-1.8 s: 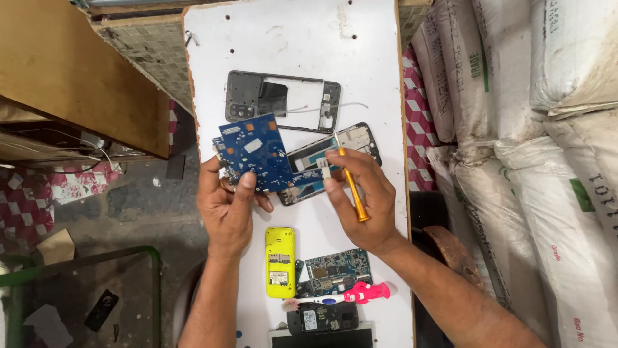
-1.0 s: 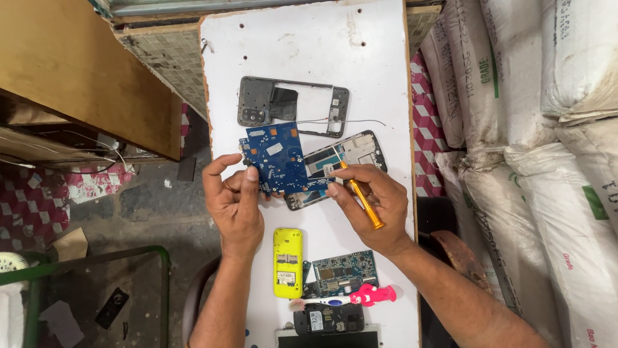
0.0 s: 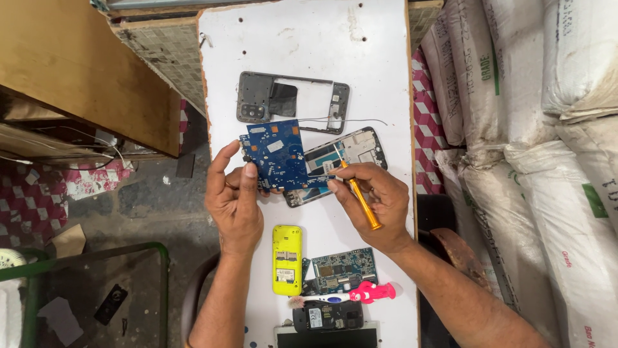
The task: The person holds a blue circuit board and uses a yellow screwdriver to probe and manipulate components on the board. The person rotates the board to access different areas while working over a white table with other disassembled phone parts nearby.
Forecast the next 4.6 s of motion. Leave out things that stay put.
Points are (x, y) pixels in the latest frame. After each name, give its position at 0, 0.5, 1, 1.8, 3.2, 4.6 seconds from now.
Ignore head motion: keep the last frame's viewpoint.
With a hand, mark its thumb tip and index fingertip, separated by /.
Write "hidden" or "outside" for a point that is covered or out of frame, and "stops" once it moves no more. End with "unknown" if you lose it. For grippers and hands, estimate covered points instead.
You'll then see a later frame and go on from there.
blue circuit board: (276, 156) (287, 141) (287, 140) (281, 146) (270, 159) (274, 158)
yellow screwdriver: (359, 196) (373, 193) (372, 194) (369, 193) (359, 202) (370, 190)
left hand: (250, 171)/(239, 145) (252, 169)/(245, 145) (263, 173)/(254, 166) (253, 169)/(234, 145) (245, 167)/(231, 149) (243, 171)/(235, 150)
right hand: (335, 187)/(339, 174) (345, 179)/(351, 166) (345, 178)/(352, 167) (342, 181)/(347, 169) (330, 192)/(335, 182) (349, 177)/(348, 165)

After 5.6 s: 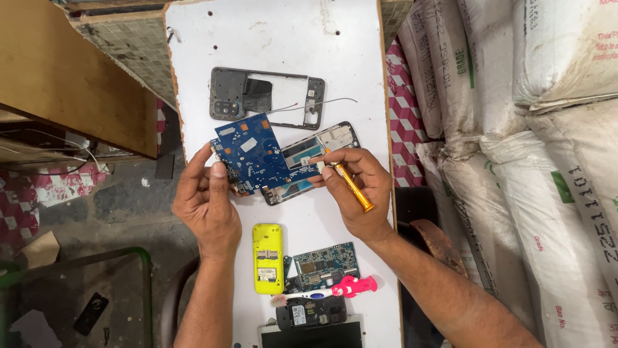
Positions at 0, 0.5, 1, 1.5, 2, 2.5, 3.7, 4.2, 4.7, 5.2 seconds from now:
blue circuit board: (252, 154) (250, 153) (249, 153) (245, 152) (244, 151) (240, 153) (230, 159) (241, 158) (251, 158) (257, 161)
yellow screwdriver: (350, 182) (350, 182) (348, 181) (344, 180) (342, 180) (339, 181) (317, 220) (320, 196) stops
left hand: (219, 169)/(210, 149) (219, 168)/(210, 148) (217, 169)/(208, 148) (212, 167)/(202, 148) (228, 167)/(203, 144) (226, 167)/(200, 146) (199, 174)/(213, 154) (210, 172)/(223, 157) (221, 175)/(233, 162) (230, 176)/(239, 164)
right hand: (328, 172)/(326, 157) (327, 171)/(326, 156) (326, 170)/(325, 156) (325, 172)/(322, 156) (319, 175)/(318, 157) (314, 177)/(315, 159) (300, 208)/(295, 203) (289, 201)/(304, 176) (296, 186)/(307, 178) (296, 186)/(304, 177)

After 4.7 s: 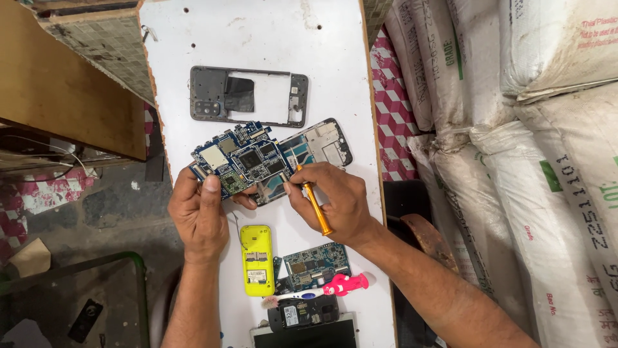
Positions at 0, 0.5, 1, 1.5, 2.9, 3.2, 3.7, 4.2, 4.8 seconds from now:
blue circuit board: (240, 160) (248, 164) (249, 156) (254, 156) (253, 157) (253, 156) (257, 153) (249, 150) (246, 148)
yellow screwdriver: (312, 198) (311, 198) (321, 196) (325, 195) (320, 193) (321, 192) (324, 190) (317, 193) (323, 197)
left hand: (211, 179)/(223, 165) (220, 179)/(229, 167) (219, 178)/(214, 146) (208, 174)/(216, 149) (210, 171)/(215, 155) (211, 175)/(217, 155) (252, 185)/(215, 140) (251, 184)/(203, 136) (250, 181)/(200, 136)

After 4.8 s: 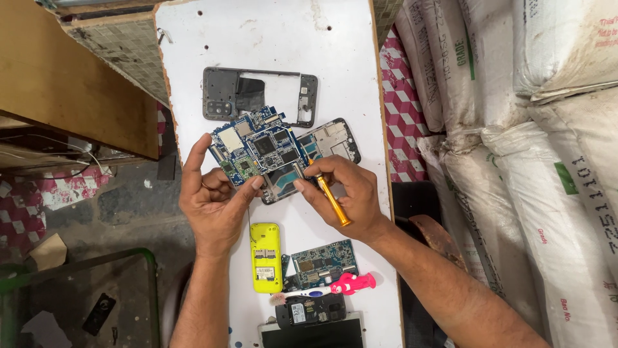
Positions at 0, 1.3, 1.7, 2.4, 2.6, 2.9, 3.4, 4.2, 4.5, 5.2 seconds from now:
blue circuit board: (254, 147) (250, 146) (252, 147) (255, 147) (256, 147) (256, 146) (258, 144) (259, 146) (262, 147) (295, 183)
yellow screwdriver: (329, 195) (331, 198) (332, 197) (332, 197) (332, 196) (332, 196) (333, 194) (336, 193) (338, 194) (378, 230)
left hand: (257, 179)/(209, 135) (254, 178)/(205, 135) (254, 180)/(206, 137) (257, 179)/(212, 137) (257, 179)/(212, 137) (259, 180)/(213, 136) (260, 180)/(217, 136) (263, 181)/(220, 143) (265, 181)/(223, 143) (291, 220)/(252, 169)
right hand: (300, 186)/(307, 173) (299, 187)/(311, 175) (300, 186)/(313, 176) (300, 185)/(314, 175) (302, 184)/(312, 175) (301, 183)/(312, 174) (303, 183)/(314, 173) (306, 180)/(318, 171) (309, 180)/(319, 172) (342, 221)/(351, 215)

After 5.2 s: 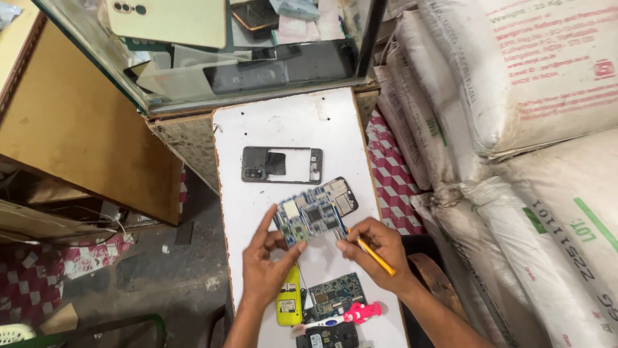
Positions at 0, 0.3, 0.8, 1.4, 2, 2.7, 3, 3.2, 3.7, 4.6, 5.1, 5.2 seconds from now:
blue circuit board: (306, 217) (320, 237) (318, 254) (315, 271) (320, 275) (319, 273) (318, 275) (318, 276) (328, 278) (321, 277) stops
yellow screwdriver: (373, 253) (391, 281) (397, 293) (422, 318) (397, 320) (392, 319) (394, 322) (399, 329) (406, 321) (411, 313) (380, 334) (375, 340)
left hand: (303, 246)/(273, 206) (308, 270)/(279, 230) (296, 283)/(300, 261) (296, 298)/(293, 269) (299, 301)/(315, 274) (301, 294)/(321, 282) (302, 298)/(320, 284) (302, 298)/(319, 283) (316, 308)/(330, 288) (306, 298)/(321, 278) (313, 304)/(328, 285) (313, 304)/(328, 285)
right hand: (343, 247)/(351, 242) (356, 277)/(367, 271) (365, 286)/(372, 277) (401, 306)/(402, 285) (372, 310)/(365, 290) (365, 305)/(360, 288) (365, 307)/(361, 290) (368, 318)/(364, 303) (372, 310)/(368, 298) (381, 302)/(375, 289) (350, 314)/(349, 302) (348, 316)/(348, 304)

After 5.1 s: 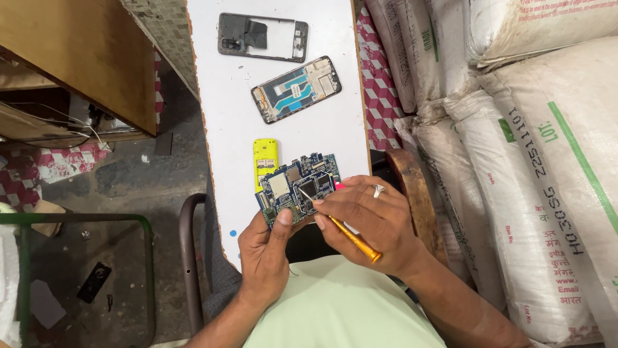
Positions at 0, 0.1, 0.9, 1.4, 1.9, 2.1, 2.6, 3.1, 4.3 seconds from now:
blue circuit board: (295, 190) (295, 191) (287, 186) (283, 188) (279, 185) (280, 185) (277, 185) (279, 187) (295, 198)
yellow screwdriver: (348, 234) (342, 240) (336, 249) (356, 232) (346, 241) (341, 240) (348, 234) (368, 228) (368, 236)
left hand: (284, 217)/(300, 202) (284, 217)/(300, 202) (275, 213)/(290, 198) (266, 209)/(284, 199) (262, 205)/(281, 195) (263, 207)/(282, 196) (261, 207)/(281, 196) (262, 208)/(281, 198) (282, 224)/(296, 206)
right hand: (319, 218)/(318, 205) (317, 222)/(317, 207) (309, 231)/(309, 217) (325, 215)/(325, 206) (315, 224)/(316, 213) (310, 224)/(310, 214) (317, 218)/(318, 208) (335, 210)/(333, 202) (340, 216)/(337, 207)

